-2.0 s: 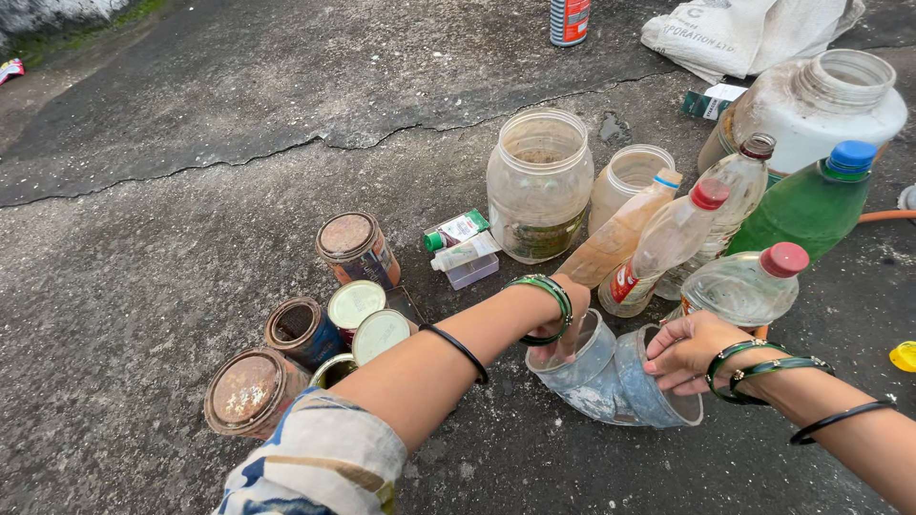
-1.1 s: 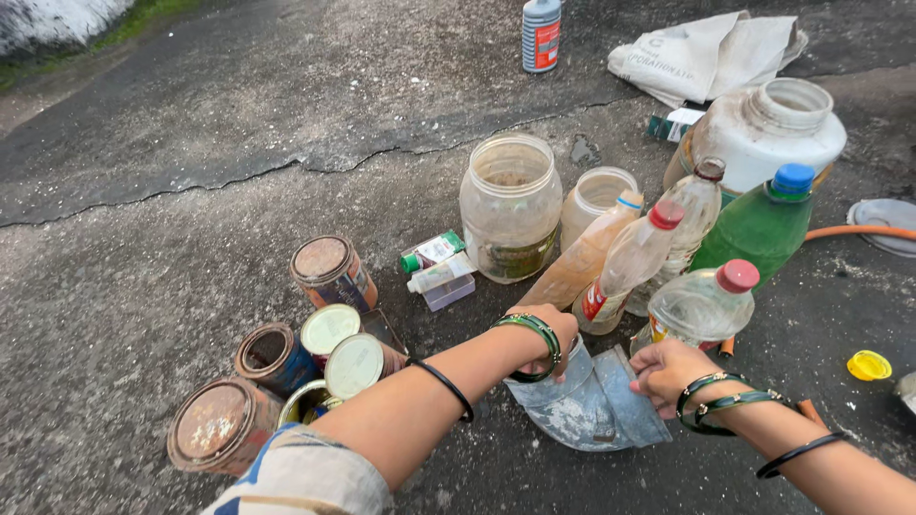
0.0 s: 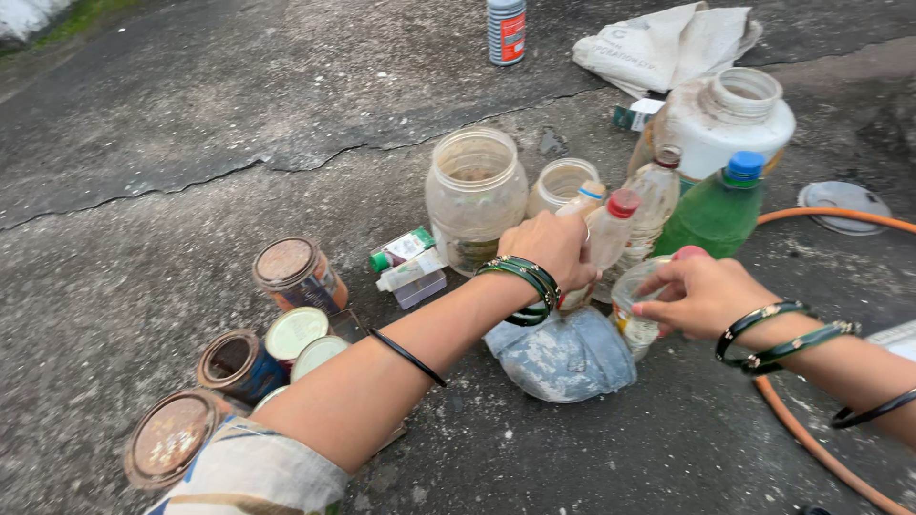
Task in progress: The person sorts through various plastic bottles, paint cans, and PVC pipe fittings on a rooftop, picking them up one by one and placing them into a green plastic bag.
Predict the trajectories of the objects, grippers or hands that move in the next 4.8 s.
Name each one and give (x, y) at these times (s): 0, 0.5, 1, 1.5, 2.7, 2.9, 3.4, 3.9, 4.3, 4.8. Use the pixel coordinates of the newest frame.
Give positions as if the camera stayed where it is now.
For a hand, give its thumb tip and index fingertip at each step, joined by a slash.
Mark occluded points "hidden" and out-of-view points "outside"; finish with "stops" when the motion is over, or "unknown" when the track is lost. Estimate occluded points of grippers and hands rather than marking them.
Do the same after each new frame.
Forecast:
yellow bottle cap: (824, 338) (824, 338) (824, 338) (824, 338) (807, 408) (829, 419) (792, 428) (779, 392) (685, 376) (510, 288)
black bottle cap: outside outside outside outside outside (830, 500) (822, 415) (763, 386) (689, 368) (515, 283)
left hand: (593, 279)/(574, 262) (898, 221)/(866, 211) outside (894, 350)/(885, 340) (810, 396)/(822, 402) (827, 412)/(847, 405) (797, 451)/(796, 426) (799, 423)/(806, 356) (696, 400)/(712, 352) (513, 298)/(510, 282)
right hand: (634, 312)/(647, 299) (870, 263)/(861, 275) outside (888, 402)/outside outside/(870, 492) (841, 494)/(847, 485) (850, 414)/(834, 411) (794, 383)/(805, 386) (702, 362)/(716, 366) (581, 304)/(584, 311)

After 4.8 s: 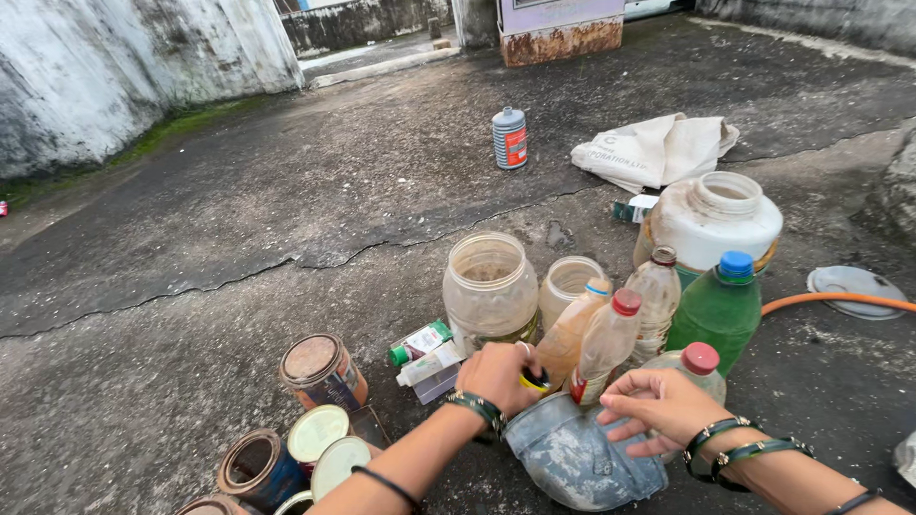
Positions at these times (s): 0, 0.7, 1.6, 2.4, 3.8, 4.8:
yellow bottle cap: (532, 382) (506, 410) stops
silver patterned tray: (906, 458) (906, 458) (906, 458) (906, 458) outside outside
left hand: (536, 392)/(532, 376) (490, 380)/(481, 373) (893, 455)/(872, 437) (915, 470)/(901, 459) (870, 462)/(863, 454) (809, 173)/(716, 175)
right hand: (602, 397)/(606, 403) (570, 389)/(571, 392) (846, 444)/(845, 453) outside outside (907, 268)/(867, 201)

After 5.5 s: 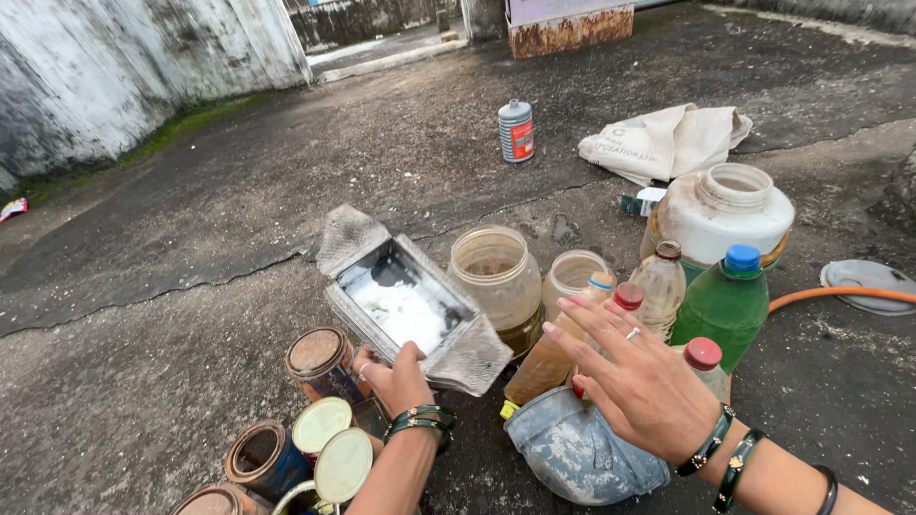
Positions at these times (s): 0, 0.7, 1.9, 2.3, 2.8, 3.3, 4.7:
silver patterned tray: (406, 303) (459, 401) (528, 445) (510, 407) stops
left hand: (411, 345)/(368, 340) (489, 411)/(436, 412) (532, 428)/(494, 414) (568, 399)/(552, 395) (900, 371)/(873, 366) outside outside
right hand: (579, 383)/(549, 323) (555, 428)/(520, 382) (579, 449)/(541, 403) (620, 443)/(586, 400) (873, 382)/(861, 342) outside outside

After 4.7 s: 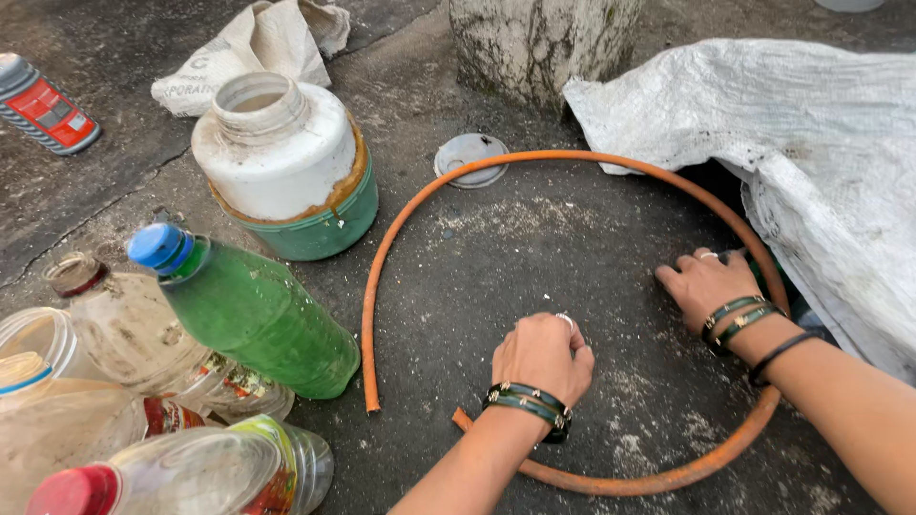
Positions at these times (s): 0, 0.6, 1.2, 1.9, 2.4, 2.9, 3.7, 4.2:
small uncapped green bottle: (750, 266) (755, 281) (761, 298) (663, 281) (316, 462) (302, 468) (288, 493) (283, 501)
left hand: (579, 350)/(575, 353) (548, 362)/(545, 367) (560, 381)/(554, 383) (471, 453)/(470, 438) outside outside/(106, 423) outside outside
right hand: (689, 300)/(661, 267) (733, 282)/(717, 269) (766, 322)/(753, 286) (721, 256)/(745, 175) (84, 167)/(186, 107) (212, 416)/(240, 357) (206, 462)/(211, 408) (173, 504)/(178, 406)

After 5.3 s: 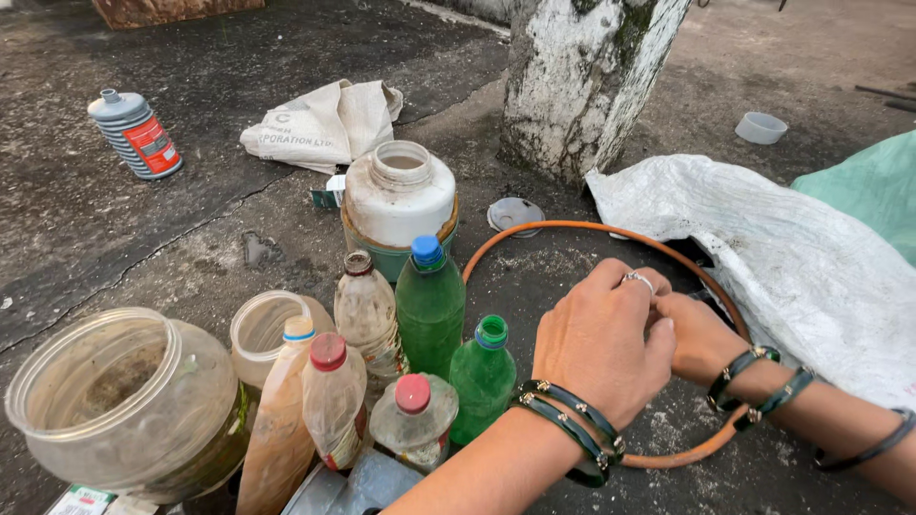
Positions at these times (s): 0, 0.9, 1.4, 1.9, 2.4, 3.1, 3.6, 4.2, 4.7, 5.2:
large white woven sack: (780, 257) outside outside (800, 184) (759, 241) stops
coiled metal immersion heater: (704, 291) (704, 291) (704, 291) (704, 291) hidden hidden (731, 298) (780, 319) (874, 397) (738, 420)
curved white plastic strip: hidden hidden hidden hidden hidden hidden hidden (804, 307) (803, 432) (803, 432)
left hand: (664, 324)/(658, 296) (895, 336)/(863, 315) (892, 374)/(813, 340) (677, 217)/(662, 213) (729, 326)/(692, 341) (744, 316)/(736, 309) (727, 314)/(718, 313) (782, 300)/(775, 338) (842, 342)/(818, 397) outside/(675, 505)
right hand: (630, 343)/(629, 327) (909, 348)/(907, 339) (859, 284)/(851, 280) (862, 352)/(864, 335) (866, 390)/(867, 359) (783, 339)/(769, 305) (769, 350)/(761, 337) (820, 355)/(816, 322) (795, 349)/(795, 387) (797, 343)/(778, 349)

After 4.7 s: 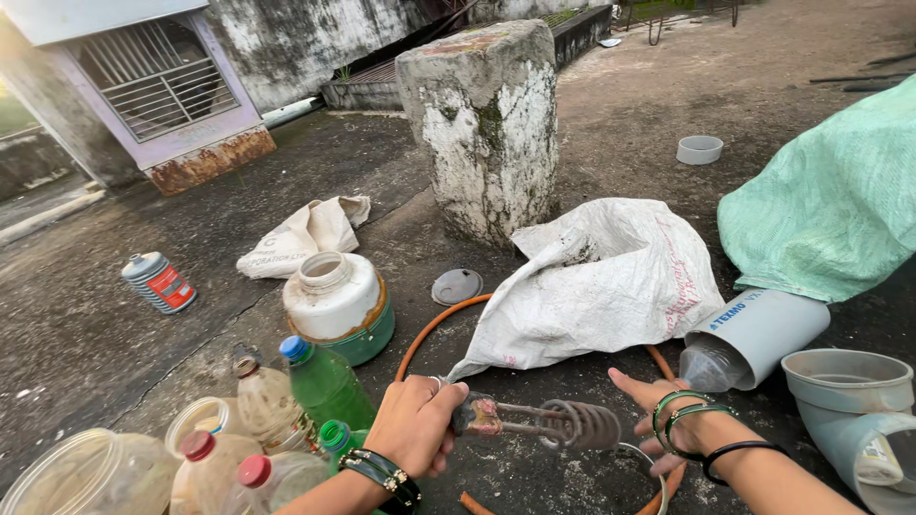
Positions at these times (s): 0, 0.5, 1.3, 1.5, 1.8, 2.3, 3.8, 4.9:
coiled metal immersion heater: (541, 421) (501, 462) (107, 469) outside outside outside outside hidden
left hand: (461, 382)/(449, 431) outside outside outside outside outside (387, 386)/(378, 371) (620, 425)/(631, 402)
right hand: (614, 375)/(643, 410) (579, 373)/(579, 380) (355, 322)/(347, 274) (181, 479)/(167, 403) outside outside (452, 353)/(441, 302) (690, 418)/(689, 402)

